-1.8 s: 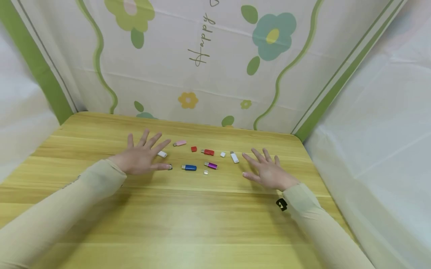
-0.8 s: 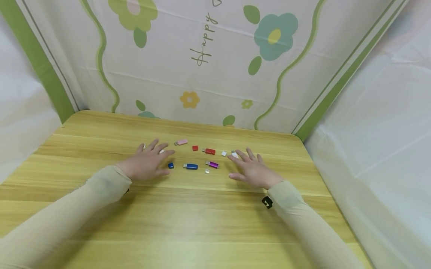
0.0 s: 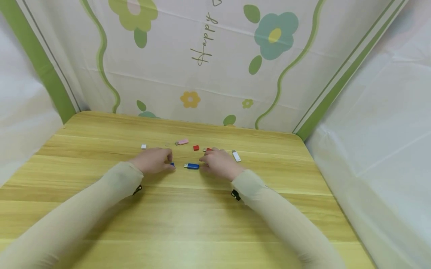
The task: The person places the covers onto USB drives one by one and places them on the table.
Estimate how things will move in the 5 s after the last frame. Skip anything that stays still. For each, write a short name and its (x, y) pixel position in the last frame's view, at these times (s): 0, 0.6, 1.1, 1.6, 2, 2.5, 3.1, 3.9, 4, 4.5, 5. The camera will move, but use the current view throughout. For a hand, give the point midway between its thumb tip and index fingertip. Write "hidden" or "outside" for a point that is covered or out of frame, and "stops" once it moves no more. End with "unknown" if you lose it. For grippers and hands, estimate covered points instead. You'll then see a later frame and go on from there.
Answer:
blue USB drive: (193, 166) (191, 166) (188, 170) (190, 170) (193, 173) (206, 184) (218, 203) (220, 214) (220, 215) (219, 216) (215, 213)
blue USB cap: (172, 164) (174, 165) (175, 169) (174, 171) (173, 173) (182, 184) (199, 200) (206, 215) (207, 214) stops
left hand: (171, 168) (173, 171) (173, 175) (173, 177) (173, 180) (181, 189) (197, 206) (202, 220) stops
right hand: (200, 166) (190, 170) (190, 173) (191, 174) (193, 179) (204, 188) (216, 207) (219, 218) (219, 219) (218, 220) (215, 218)

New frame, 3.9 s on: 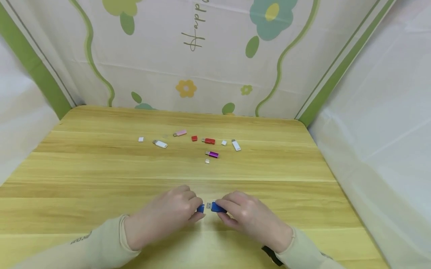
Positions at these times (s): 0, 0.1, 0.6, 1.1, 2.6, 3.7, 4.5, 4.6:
blue USB drive: (217, 207) (216, 208) (215, 209) (211, 206) (206, 202) (204, 200) stops
blue USB cap: (201, 208) (202, 208) (202, 207) (201, 205) (199, 202) (198, 200) stops
left hand: (198, 214) (198, 214) (199, 213) (197, 212) (194, 211) (192, 207) stops
right hand: (216, 212) (216, 212) (214, 213) (211, 212) (206, 207) (203, 204) (200, 204) (199, 204)

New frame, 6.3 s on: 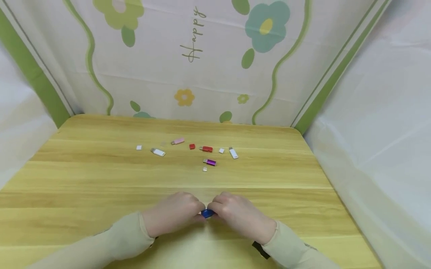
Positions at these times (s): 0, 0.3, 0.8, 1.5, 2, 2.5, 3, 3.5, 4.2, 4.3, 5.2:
blue USB drive: (209, 213) (220, 208) (239, 188) (257, 159) stops
blue USB cap: (204, 214) (215, 209) (234, 188) (252, 159) (254, 156) (251, 157) stops
white USB cap: (222, 150) (222, 150) (222, 150) (222, 150) (222, 150) (222, 150) (222, 150) (222, 151) (221, 151) (222, 151) (209, 152)
left hand: (201, 222) (213, 217) (232, 194) (249, 162) (251, 156) (248, 154) (231, 142) (222, 150) (219, 151) (219, 151) (206, 154)
right hand: (210, 217) (220, 213) (238, 192) (254, 162) (256, 158) (254, 156) (247, 150) (234, 154) (232, 155) (232, 155) (232, 164)

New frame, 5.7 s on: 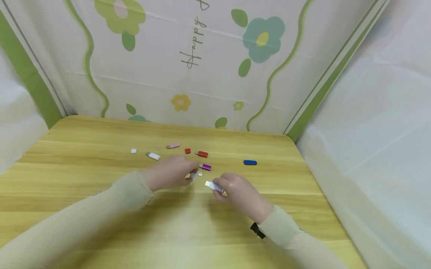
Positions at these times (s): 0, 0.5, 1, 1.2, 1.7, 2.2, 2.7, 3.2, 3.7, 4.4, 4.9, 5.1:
white USB drive: (215, 186) (202, 199) (200, 205) (200, 206) (198, 205) (195, 204) (194, 205) (193, 206) (192, 209) (193, 220) (207, 219) (216, 215)
white USB cap: (193, 176) (190, 194) (188, 202) (188, 204) (188, 204) (186, 204) (187, 204) (187, 206) (186, 210) (189, 222) (203, 221) (211, 217)
left hand: (191, 178) (188, 197) (187, 206) (187, 208) (186, 209) (185, 209) (182, 210) (183, 210) (182, 216) (182, 227) (197, 226) (206, 223)
right hand: (214, 190) (203, 203) (200, 210) (199, 211) (197, 210) (194, 208) (193, 209) (192, 211) (191, 213) (195, 223) (207, 224) (215, 220)

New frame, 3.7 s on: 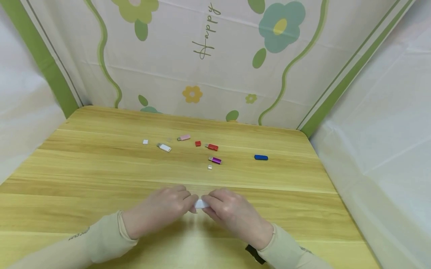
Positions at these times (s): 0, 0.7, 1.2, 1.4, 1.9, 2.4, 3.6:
white USB drive: (203, 203) (203, 214) (218, 213) (227, 210) (248, 195) (265, 178) (265, 165)
white USB cap: (197, 204) (199, 216) (213, 216) (222, 211) (244, 196) (261, 179) (262, 165)
left hand: (192, 209) (193, 221) (207, 220) (216, 218) (242, 199) (260, 179) (261, 165)
right hand: (202, 207) (205, 217) (218, 218) (226, 215) (248, 197) (264, 182) (265, 168)

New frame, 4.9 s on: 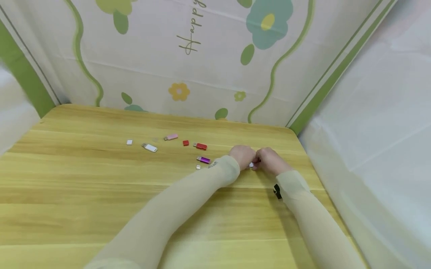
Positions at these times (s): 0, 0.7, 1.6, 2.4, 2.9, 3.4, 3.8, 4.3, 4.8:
purple USB drive: (204, 160) (204, 160) (204, 160) (206, 162) (210, 169) (216, 181) (211, 194) (207, 200) (200, 206)
clear USB cap: (198, 167) hidden hidden hidden (192, 165) (187, 178) (188, 187) (187, 196) (186, 204)
left hand: (248, 165) (217, 145) (199, 169) (194, 170) (192, 170) (185, 184) (186, 194) (186, 200) (184, 208)
right hand: (252, 168) (249, 166) (207, 161) (207, 167) (212, 175) (217, 187) (212, 199) (207, 206) (200, 211)

